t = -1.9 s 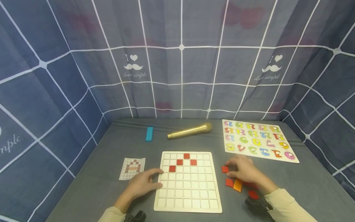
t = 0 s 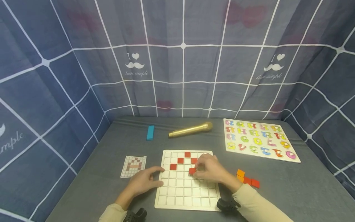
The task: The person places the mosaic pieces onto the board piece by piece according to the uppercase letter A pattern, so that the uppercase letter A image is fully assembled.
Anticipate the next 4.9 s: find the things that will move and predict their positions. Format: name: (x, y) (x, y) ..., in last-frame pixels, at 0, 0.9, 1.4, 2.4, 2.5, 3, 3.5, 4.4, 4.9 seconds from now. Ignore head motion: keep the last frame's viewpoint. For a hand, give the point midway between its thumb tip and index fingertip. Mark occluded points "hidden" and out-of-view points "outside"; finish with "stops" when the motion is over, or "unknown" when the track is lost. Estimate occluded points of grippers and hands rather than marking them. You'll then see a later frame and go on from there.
red square mosaic tile: (192, 171) (173, 175) stops
right hand: (193, 175) (175, 178) (174, 177) (174, 177) (174, 177) (173, 177) (175, 175) (254, 183) (256, 183)

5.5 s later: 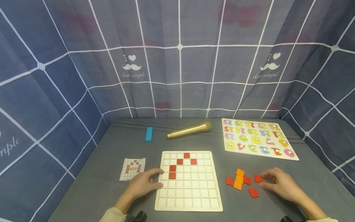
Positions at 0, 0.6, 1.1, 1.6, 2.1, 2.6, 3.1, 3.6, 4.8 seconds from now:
red square mosaic tile: (258, 179) (250, 173) (229, 168) (208, 171) (185, 181) (174, 183) (172, 186) stops
right hand: (261, 183) (252, 177) (230, 172) (210, 175) (187, 185) (176, 187) (174, 189) stops

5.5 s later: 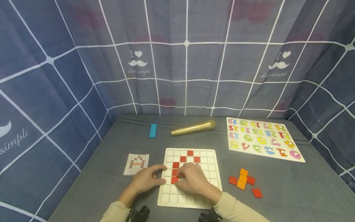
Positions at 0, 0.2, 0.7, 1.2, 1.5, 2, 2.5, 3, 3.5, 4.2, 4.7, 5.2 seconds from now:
red square mosaic tile: (257, 193) (257, 193) (257, 193) (257, 193) (257, 193) (257, 193) (257, 191) (264, 192) (265, 192) (261, 187) (240, 177) (215, 168)
right hand: (175, 183) (175, 183) (176, 183) (175, 183) (185, 179) (245, 177) (254, 192) (264, 196) (267, 198) (264, 192) (242, 182) (217, 172)

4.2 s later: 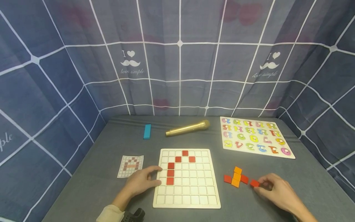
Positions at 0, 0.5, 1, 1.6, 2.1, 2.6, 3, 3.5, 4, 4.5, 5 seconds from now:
red square mosaic tile: (255, 184) (234, 175) (210, 167) (201, 167) stops
right hand: (258, 189) (237, 180) (212, 171) (202, 170) (201, 169) (201, 168) (202, 168) (202, 168) (201, 168) (216, 160) (246, 172)

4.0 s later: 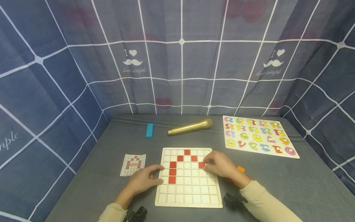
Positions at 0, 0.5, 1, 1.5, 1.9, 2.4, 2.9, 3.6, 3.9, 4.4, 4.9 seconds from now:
red square mosaic tile: (247, 179) (247, 179) (247, 179) (247, 179) (247, 178) (247, 179) (248, 178) (238, 173) (232, 173) (222, 173) (210, 175)
right hand: (203, 167) (219, 159) (249, 172) (245, 181) (247, 184) (250, 185) (251, 184) (241, 177) (235, 176) (225, 177) (213, 179)

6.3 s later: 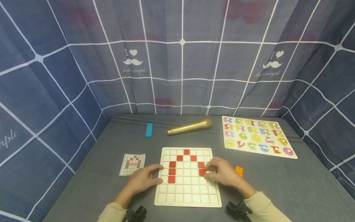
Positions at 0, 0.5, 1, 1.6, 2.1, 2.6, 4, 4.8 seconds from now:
right hand: (205, 175) (204, 174) (204, 174) (203, 174) (207, 171) (234, 171) (230, 182) (230, 180)

